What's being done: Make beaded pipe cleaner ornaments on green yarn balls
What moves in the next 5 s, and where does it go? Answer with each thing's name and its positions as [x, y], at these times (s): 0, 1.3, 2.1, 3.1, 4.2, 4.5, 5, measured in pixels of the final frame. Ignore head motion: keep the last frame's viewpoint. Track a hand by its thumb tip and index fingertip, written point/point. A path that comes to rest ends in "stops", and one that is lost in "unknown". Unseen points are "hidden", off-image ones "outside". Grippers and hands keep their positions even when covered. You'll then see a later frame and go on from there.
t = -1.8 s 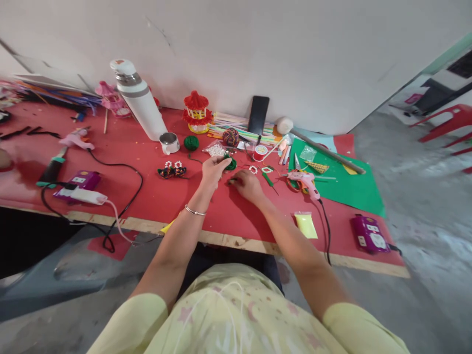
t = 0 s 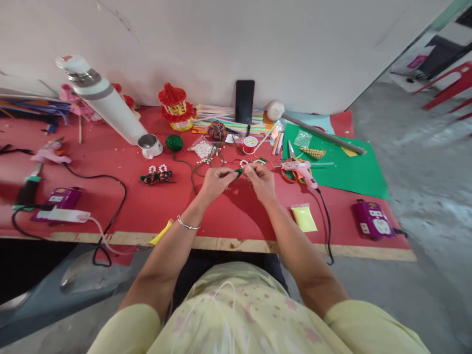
right hand: [246, 167]/[244, 171] [243, 172]/[246, 163] [243, 173]/[247, 161] [242, 174]/[245, 163] [241, 175]/[235, 171] [241, 178]/[235, 177] [243, 174]/[239, 177]

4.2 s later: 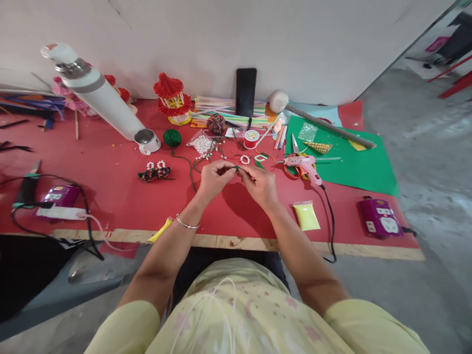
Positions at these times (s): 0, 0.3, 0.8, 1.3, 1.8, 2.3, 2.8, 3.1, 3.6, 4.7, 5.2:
right hand: [241, 172]/[235, 168] [241, 175]/[236, 173] [243, 171]/[239, 173] [242, 171]/[238, 166] [242, 174]/[240, 175] [253, 167]/[254, 179] [258, 159]/[255, 171] [243, 168]/[242, 171] [242, 170]/[239, 169] [242, 170]/[239, 170] [241, 171]/[237, 173]

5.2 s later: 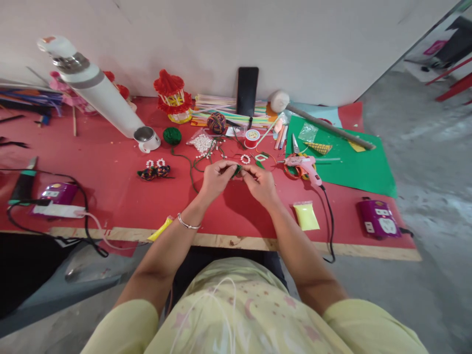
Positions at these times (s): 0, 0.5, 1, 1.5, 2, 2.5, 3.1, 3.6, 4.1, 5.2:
right hand: [242, 170]/[238, 173] [241, 168]/[240, 167] [241, 171]/[240, 162] [243, 171]/[240, 168] [241, 170]/[239, 167] [242, 170]/[243, 164] [242, 170]/[241, 165] [242, 169]/[239, 167] stops

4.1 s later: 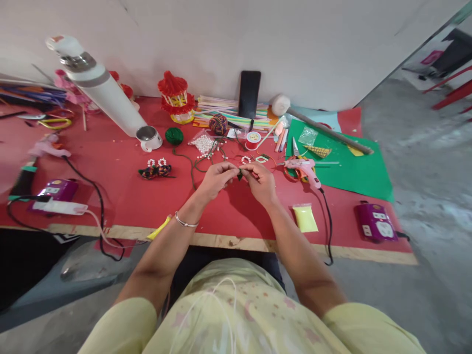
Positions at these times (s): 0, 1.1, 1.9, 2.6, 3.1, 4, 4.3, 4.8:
green yarn ball ornament: hidden hidden [221, 173] [232, 177] stops
left hand: [240, 171]/[237, 175] [239, 172]/[237, 176] [221, 175]/[222, 167] [233, 181]/[234, 170] [236, 177]/[236, 173] [236, 176]/[238, 168] stops

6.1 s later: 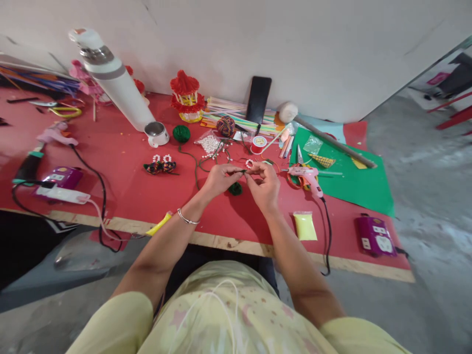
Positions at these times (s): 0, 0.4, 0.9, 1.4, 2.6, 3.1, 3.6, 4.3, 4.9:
left hand: [242, 174]/[244, 174] [243, 173]/[243, 176] [243, 173]/[243, 177] [242, 171]/[243, 174] [240, 172]/[242, 174] [238, 165]/[239, 167] [242, 173]/[246, 174] [238, 163]/[239, 164] [246, 172]/[246, 173]
right hand: [248, 175]/[252, 165] [248, 175]/[252, 166] [247, 174]/[253, 167] [247, 174]/[252, 166] [246, 175]/[252, 167] [246, 174]/[245, 170] [247, 174]/[244, 173] [246, 172]/[248, 183] [250, 170]/[247, 173]

